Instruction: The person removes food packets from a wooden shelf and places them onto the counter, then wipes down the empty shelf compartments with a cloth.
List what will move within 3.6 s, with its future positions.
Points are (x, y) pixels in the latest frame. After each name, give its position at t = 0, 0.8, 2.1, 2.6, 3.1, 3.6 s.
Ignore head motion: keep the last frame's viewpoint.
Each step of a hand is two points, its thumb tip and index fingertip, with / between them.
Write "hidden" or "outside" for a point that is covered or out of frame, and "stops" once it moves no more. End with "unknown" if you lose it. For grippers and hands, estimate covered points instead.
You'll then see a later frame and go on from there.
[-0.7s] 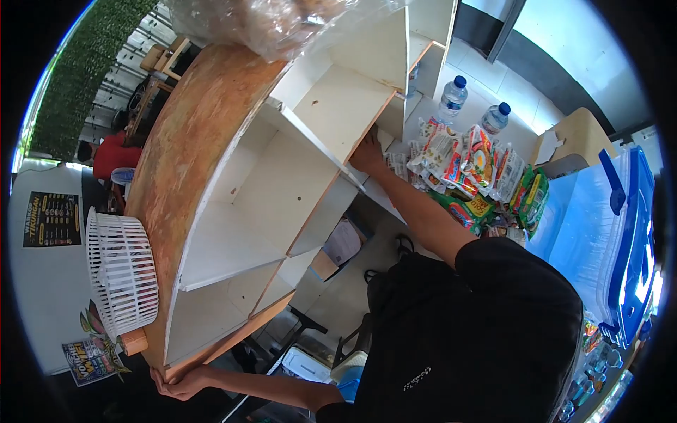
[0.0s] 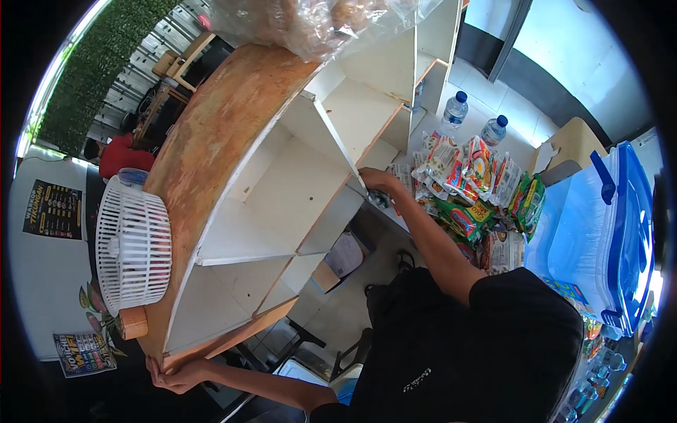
green checkered cloth: (379, 197) (411, 264) (544, 372) (555, 387) (571, 385) (581, 371)
left hand: (158, 381)/(150, 359) (179, 375)/(161, 356) (546, 364)/(546, 356) (557, 383)/(560, 374) (568, 386)/(571, 377) (570, 379)/(570, 373)
right hand: (354, 182)/(352, 180) (416, 268)/(411, 256) (548, 381)/(548, 374) (550, 401)/(551, 397) (569, 394)/(572, 392) (575, 383)/(579, 381)

